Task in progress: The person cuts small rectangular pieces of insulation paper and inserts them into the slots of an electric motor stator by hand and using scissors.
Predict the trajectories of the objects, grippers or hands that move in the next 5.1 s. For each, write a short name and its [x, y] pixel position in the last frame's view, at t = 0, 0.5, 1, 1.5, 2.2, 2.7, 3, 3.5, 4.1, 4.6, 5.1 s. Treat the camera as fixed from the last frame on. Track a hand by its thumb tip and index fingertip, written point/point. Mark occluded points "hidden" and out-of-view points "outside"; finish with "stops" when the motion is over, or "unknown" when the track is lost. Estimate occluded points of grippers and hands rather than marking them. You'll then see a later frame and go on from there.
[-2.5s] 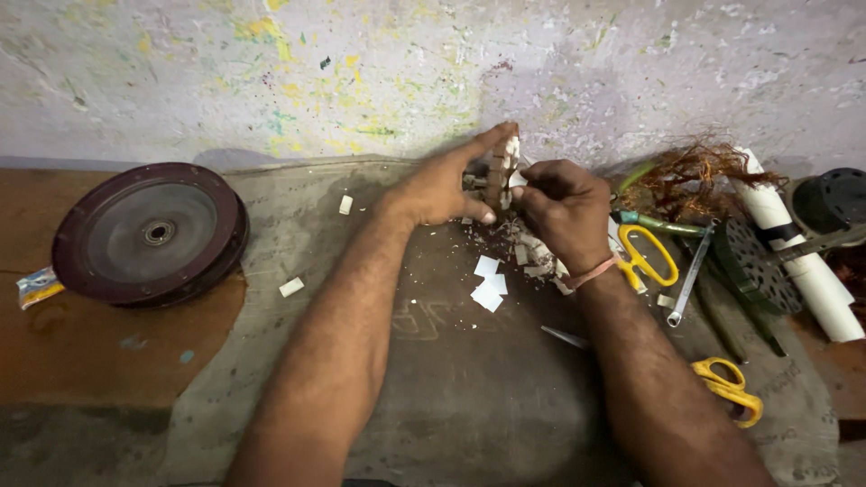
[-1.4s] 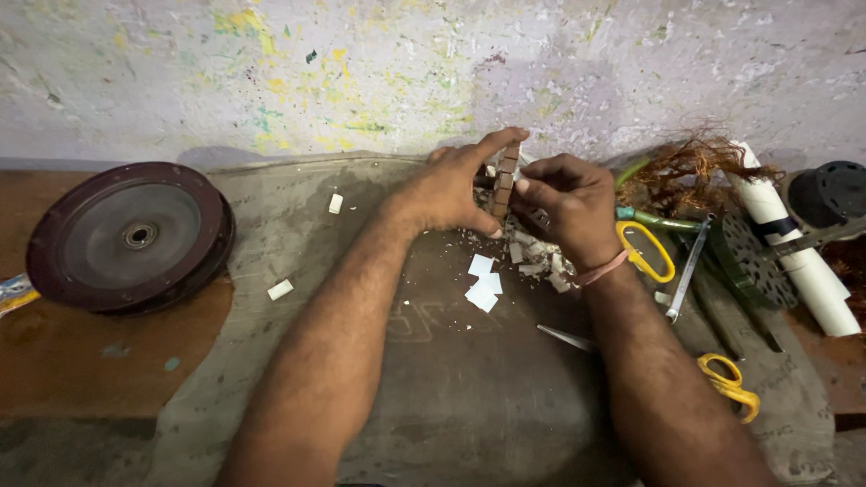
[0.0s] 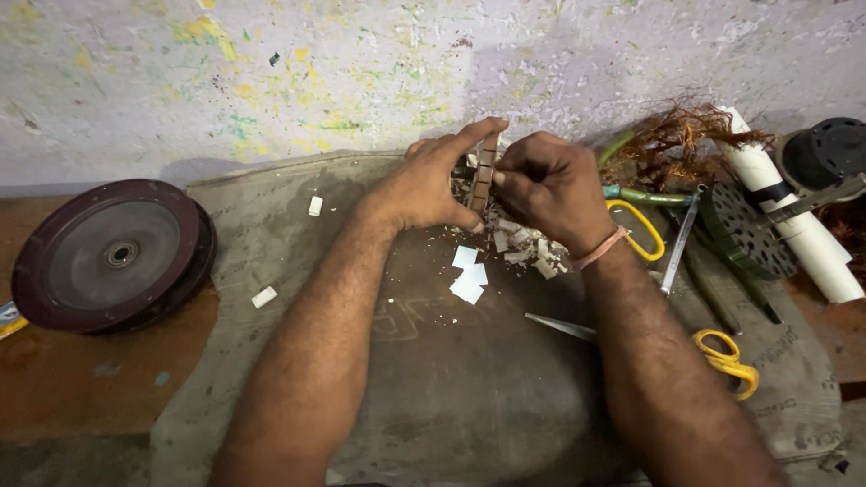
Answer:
brown slotted motor stator with white paper liners: [483, 176] [485, 176] [486, 178] [487, 175] [481, 176] [478, 170] [479, 172] [477, 172] [473, 171] [451, 205] [451, 205]
large yellow-handled scissors: [612, 216] [612, 216] [612, 216] [612, 216] [612, 216] [612, 216] [612, 216] [612, 216] [612, 216] [612, 216] [581, 194]
left hand: [480, 236]/[500, 121] [484, 235]/[507, 122] [484, 236]/[509, 125] [484, 236]/[507, 122] [478, 234]/[501, 120] [475, 231]/[498, 119] [476, 230]/[499, 118] [474, 229]/[497, 118] [476, 234]/[490, 124] [457, 176]/[446, 100] [484, 146]/[487, 145]
right hand: [499, 178]/[503, 170] [502, 173]/[506, 162] [504, 167]/[516, 162] [499, 179]/[508, 172] [489, 186]/[501, 172] [492, 188]/[499, 172] [495, 183]/[502, 174] [490, 178]/[499, 173] [489, 185]/[492, 178] [503, 167]/[504, 170] [579, 196]/[574, 163]

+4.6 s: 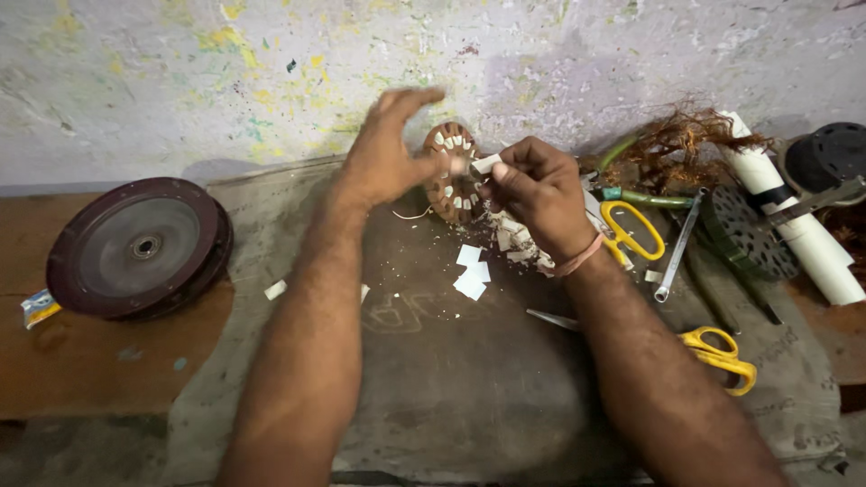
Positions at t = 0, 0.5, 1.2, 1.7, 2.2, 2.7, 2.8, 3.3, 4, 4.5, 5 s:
large yellow-handled scissors: [599, 216] [571, 192] [562, 193] [511, 250] [510, 250] [513, 250] [513, 250] [515, 249] [585, 211] [581, 199] [595, 221]
small white insulation paper piece: [486, 164] [487, 154] [477, 158] [476, 164] [475, 164] [475, 164] [476, 164] [477, 163] [478, 150] [483, 144] [466, 145]
left hand: [456, 175]/[445, 104] [480, 147]/[483, 146] [476, 151]/[477, 153] [476, 149]/[476, 151] [475, 149]/[477, 149] [475, 150]/[475, 151] [475, 148]/[475, 153] [477, 148]/[475, 152] [479, 144]/[462, 145] [478, 142]/[479, 127] [450, 141]/[452, 132]
right hand: [498, 165]/[499, 168] [570, 193]/[565, 162] [564, 256]/[584, 182] [520, 304]/[516, 241] [517, 304]/[514, 241] [522, 305]/[516, 246] [520, 305]/[515, 244] [519, 305]/[518, 244] [591, 242]/[598, 207] [583, 221]/[584, 212] [471, 146]/[479, 143]

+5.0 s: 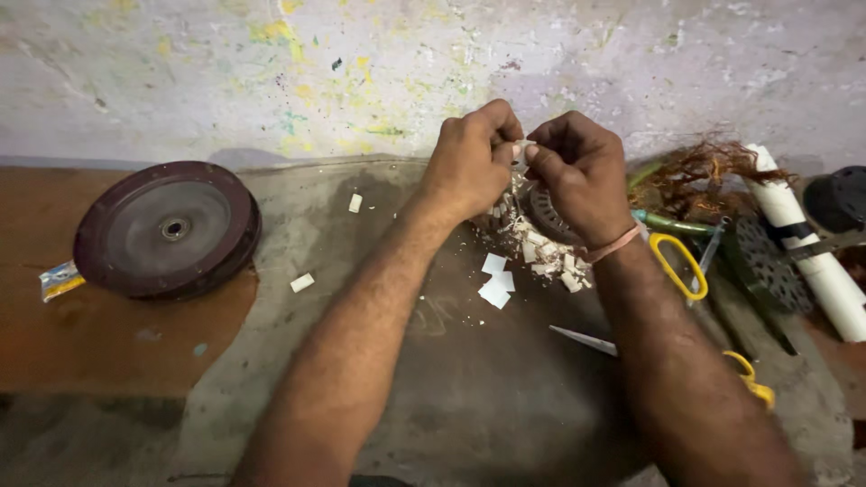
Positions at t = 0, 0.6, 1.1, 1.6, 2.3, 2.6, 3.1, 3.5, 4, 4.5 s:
brown slotted motor stator with white paper liners: [499, 211] [499, 211] [499, 211] [499, 211] [502, 175] [509, 174] [515, 177] stops
small white insulation paper piece: [524, 149] [517, 164] [519, 164] [511, 165] [514, 172] [517, 177] [525, 184] stops
left hand: [509, 143]/[512, 135] [505, 157]/[502, 151] [507, 159]/[506, 154] [489, 157]/[499, 147] [501, 226]/[516, 128] [506, 230]/[522, 130] [512, 231]/[534, 135] stops
right hand: [529, 150]/[537, 148] [521, 180]/[527, 153] [517, 173]/[526, 154] [513, 175]/[522, 163] [519, 181]/[524, 170] [522, 186]/[526, 180] [529, 180]/[533, 181] [525, 190]/[530, 185] [521, 194]/[528, 182] [535, 197]/[535, 187]

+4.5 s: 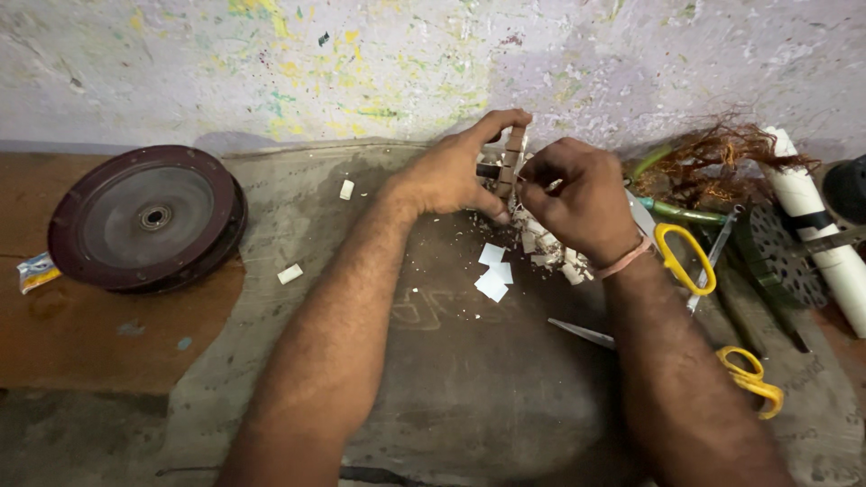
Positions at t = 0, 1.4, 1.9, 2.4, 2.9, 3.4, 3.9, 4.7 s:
brown slotted motor stator with white paper liners: [510, 165] [511, 164] [512, 165] [516, 163] [524, 161] [524, 165] [527, 167] [538, 160]
left hand: [504, 226]/[527, 116] [507, 221]/[528, 113] [511, 223]/[533, 116] [514, 222]/[528, 100] [513, 203]/[502, 149] [518, 193]/[517, 159] [517, 189]/[517, 157] [524, 178]/[513, 153]
right hand: [531, 187]/[531, 176] [528, 178]/[534, 165] [522, 177]/[533, 169] [533, 172]/[548, 142] [522, 193]/[533, 121] [540, 168]/[535, 123] [538, 168]/[539, 128] [537, 166]/[543, 128]

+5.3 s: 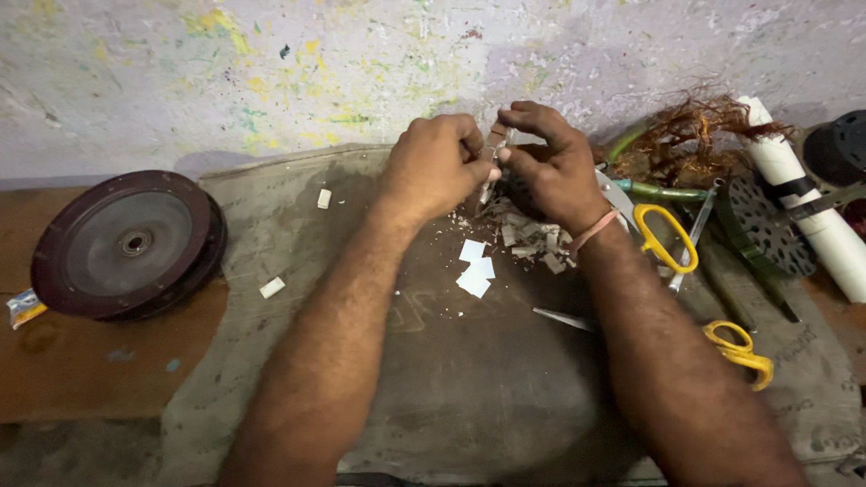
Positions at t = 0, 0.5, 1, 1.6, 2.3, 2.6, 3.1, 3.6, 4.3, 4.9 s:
brown slotted motor stator with white paper liners: [492, 156] [497, 159] [480, 155] [461, 152] [464, 154] [468, 153] [476, 152] [467, 157] [462, 164] [465, 164]
left hand: [498, 171]/[478, 157] [495, 176]/[482, 162] [460, 153]/[450, 137] [435, 125]/[433, 123] [441, 121]/[428, 134] [443, 122]/[428, 136] [452, 126]/[435, 135] [455, 120]/[436, 131] [439, 124]/[443, 130] [441, 123]/[436, 127]
right hand: [504, 155]/[502, 120] [511, 153]/[514, 113] [494, 161]/[485, 100] [473, 169]/[472, 98] [468, 178]/[468, 102] [462, 196]/[465, 105] [477, 178]/[480, 148] [471, 170]/[482, 142] [474, 174]/[485, 148] [490, 161]/[503, 142]

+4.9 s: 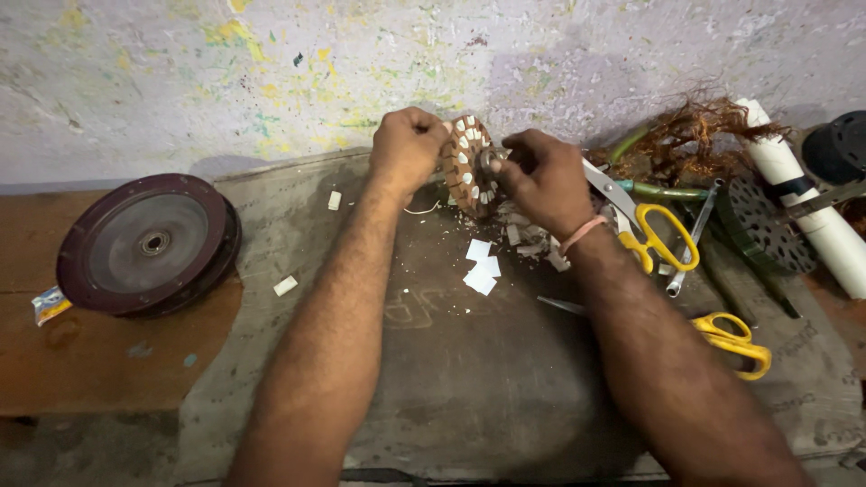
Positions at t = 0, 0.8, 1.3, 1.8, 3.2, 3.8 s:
small white insulation paper piece: [479, 280] [479, 271] [482, 277] [514, 283] [538, 309] [538, 312]
left hand: [447, 126]/[442, 130] [456, 124]/[452, 113] [424, 126]/[432, 118] [509, 284]/[514, 276] [529, 308]/[530, 281] [525, 311]/[533, 289]
right hand: [494, 162]/[506, 143] [473, 282]/[495, 266] [483, 275]/[498, 270] [529, 291]/[535, 286] [550, 320]/[539, 304] [550, 320]/[540, 309]

